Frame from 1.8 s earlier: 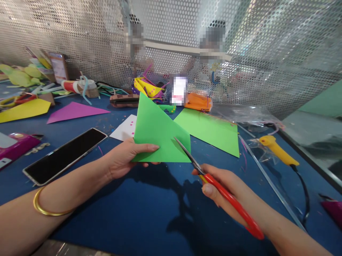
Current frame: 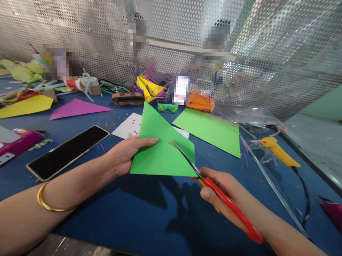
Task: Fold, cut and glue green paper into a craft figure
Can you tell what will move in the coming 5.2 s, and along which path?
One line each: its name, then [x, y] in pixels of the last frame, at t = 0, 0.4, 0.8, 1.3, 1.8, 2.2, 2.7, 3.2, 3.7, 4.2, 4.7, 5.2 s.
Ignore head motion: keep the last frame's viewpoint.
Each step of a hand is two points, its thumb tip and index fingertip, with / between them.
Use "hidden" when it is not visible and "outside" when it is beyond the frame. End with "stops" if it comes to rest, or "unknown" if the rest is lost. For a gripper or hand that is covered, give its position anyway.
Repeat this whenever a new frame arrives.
folded green paper triangle: [159, 147] [161, 151] [161, 151] [161, 151] [159, 148] [159, 147] [158, 148] [161, 157] [161, 158] [162, 163] [164, 162] [161, 168]
scissors with red and yellow handles: [205, 181] [205, 179] [205, 180] [204, 180] [200, 174] [199, 177] [200, 177] [203, 180] [201, 181] [201, 182] [198, 179] [194, 184]
left hand: [160, 144]/[162, 139] [162, 146]/[164, 141] [162, 147]/[164, 143] [162, 146]/[163, 140] [159, 143]/[163, 140] [158, 141]/[162, 140] [158, 142]/[163, 140] [162, 147]/[167, 145] [164, 149]/[168, 145] [167, 152]/[170, 149] [163, 145]/[166, 146] [160, 145]/[163, 144]
right hand: [194, 188]/[196, 188] [194, 186]/[193, 162] [198, 189]/[192, 173] [189, 190]/[196, 179] [191, 185]/[193, 170] [188, 187]/[197, 177] [192, 184]/[189, 178] [200, 190]/[191, 190] [188, 190]/[183, 180] [189, 187]/[184, 185] [191, 187]/[184, 187] [187, 190]/[180, 183]

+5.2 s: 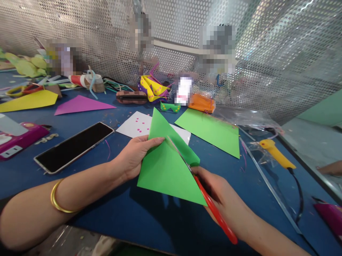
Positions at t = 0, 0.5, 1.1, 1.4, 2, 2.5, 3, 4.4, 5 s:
folded green paper triangle: [165, 165] [167, 171] [169, 176] [171, 181] [172, 183] [174, 194] [176, 194] [177, 207] [177, 208]
narrow green paper offcut: [186, 151] [188, 153] [190, 154] [191, 155] [190, 155] [189, 153] [189, 153] [188, 154] [190, 157]
left hand: [164, 143]/[167, 142] [167, 147]/[170, 145] [169, 148]/[173, 147] [172, 151]/[174, 152] [167, 143]/[169, 145] [172, 148]/[171, 150] [171, 145]/[172, 150] [176, 152]/[172, 159] [175, 153]/[172, 158]
right hand: [190, 186]/[183, 179] [190, 184]/[184, 182] [190, 183]/[185, 184] [189, 183]/[183, 183] [194, 182]/[190, 188] [191, 183]/[189, 187] [191, 183]/[188, 187] stops

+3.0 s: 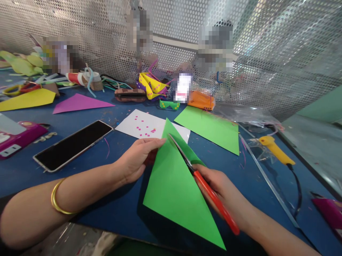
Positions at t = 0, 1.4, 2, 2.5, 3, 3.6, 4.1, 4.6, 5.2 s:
folded green paper triangle: [175, 191] [177, 203] [176, 204] [166, 182] [163, 179] [161, 174] [158, 179] [156, 180] [157, 185]
scissors with red and yellow handles: [197, 176] [197, 177] [195, 176] [219, 153] [217, 162] [219, 170] stops
narrow green paper offcut: [189, 151] [187, 151] [190, 154] [200, 172] [200, 172] [206, 161] [205, 137] [199, 135] [195, 119]
left hand: [170, 142]/[171, 147] [175, 150]/[171, 156] [174, 150]/[171, 155] [163, 137]/[166, 140] [165, 142]/[165, 139] [161, 136]/[162, 134] [162, 138]/[164, 135] [163, 138]/[165, 136] [164, 140]/[166, 139]
right hand: [191, 179]/[187, 184] [188, 181]/[187, 185] [188, 179]/[185, 184] [216, 158]/[221, 150] [221, 164]/[218, 158] [219, 146]/[231, 158] [211, 142]/[209, 144] [200, 141]/[207, 145] [210, 125]/[209, 123]

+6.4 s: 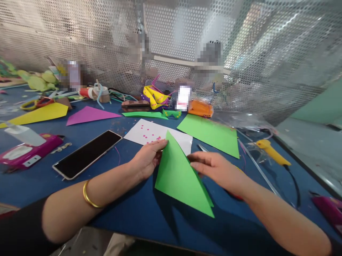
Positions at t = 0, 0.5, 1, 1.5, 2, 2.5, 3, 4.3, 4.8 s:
folded green paper triangle: [178, 178] [200, 190] [198, 195] [196, 203] [199, 205] [199, 207] [199, 207] [195, 178] [209, 189]
left hand: [168, 142]/[170, 142] [189, 149]/[189, 151] [201, 162]/[198, 160] [186, 184]/[190, 169] [185, 205]/[194, 183] [186, 219]/[195, 182] [188, 220]/[197, 184] unknown
right hand: [188, 163]/[183, 162] [207, 178]/[199, 167] [199, 178]/[197, 169] [212, 189]/[209, 185] [212, 196]/[206, 178] outside/[190, 199] outside/[210, 220] [228, 182]/[232, 188] [234, 154]/[226, 152]

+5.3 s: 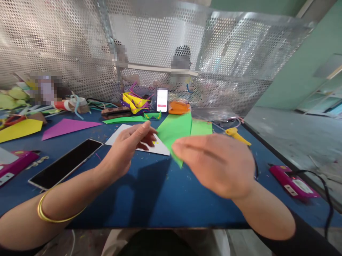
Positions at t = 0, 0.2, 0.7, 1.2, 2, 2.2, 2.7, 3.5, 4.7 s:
folded green paper triangle: [176, 135] [169, 141] [145, 132] [139, 133] [132, 132] [135, 132] [136, 134] [121, 128] [126, 129]
scissors with red and yellow handles: [198, 155] [198, 155] [198, 155] [191, 151] [186, 137] [170, 142] [171, 144] [174, 157] [173, 158]
left hand: [153, 122]/[158, 134] [160, 141]/[159, 145] [157, 145]/[155, 147] [160, 152]/[159, 152] [154, 146]/[153, 146] [157, 149]/[156, 151] [160, 151]/[159, 150] [151, 142]/[152, 143] [153, 146]/[154, 145]
right hand: [180, 154]/[168, 157] [172, 172]/[162, 176] [168, 155]/[167, 154] [188, 156]/[186, 151] [179, 149]/[182, 141] [162, 153]/[167, 146] [163, 155]/[168, 147] [172, 172]/[172, 156] [172, 170]/[170, 159]

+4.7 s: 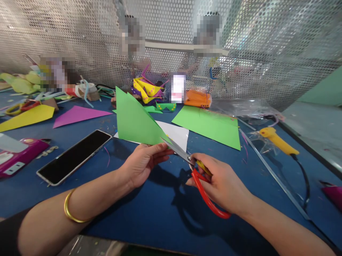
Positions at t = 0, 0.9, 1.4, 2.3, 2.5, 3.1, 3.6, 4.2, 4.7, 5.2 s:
folded green paper triangle: [135, 123] [136, 124] [135, 122] [137, 125] [138, 125] [143, 128] [145, 129] [144, 129] [148, 131] [149, 133]
scissors with red and yellow handles: [194, 166] [194, 168] [193, 167] [194, 170] [193, 170] [194, 171] [195, 173] stops
left hand: [167, 145]/[169, 144] [170, 146]/[169, 144] [158, 135]/[155, 132] [160, 140]/[160, 136] [161, 139]/[160, 136] [165, 144]/[164, 140] [168, 146]/[166, 141] [169, 146]/[167, 142] [171, 148]/[170, 145] [173, 148]/[170, 145]
right hand: [190, 178]/[187, 163] [188, 176]/[188, 166] [188, 176]/[187, 164] [182, 181]/[186, 167] [182, 180]/[186, 170] [181, 184]/[189, 169] [181, 182]/[192, 175] [180, 181]/[191, 174] stops

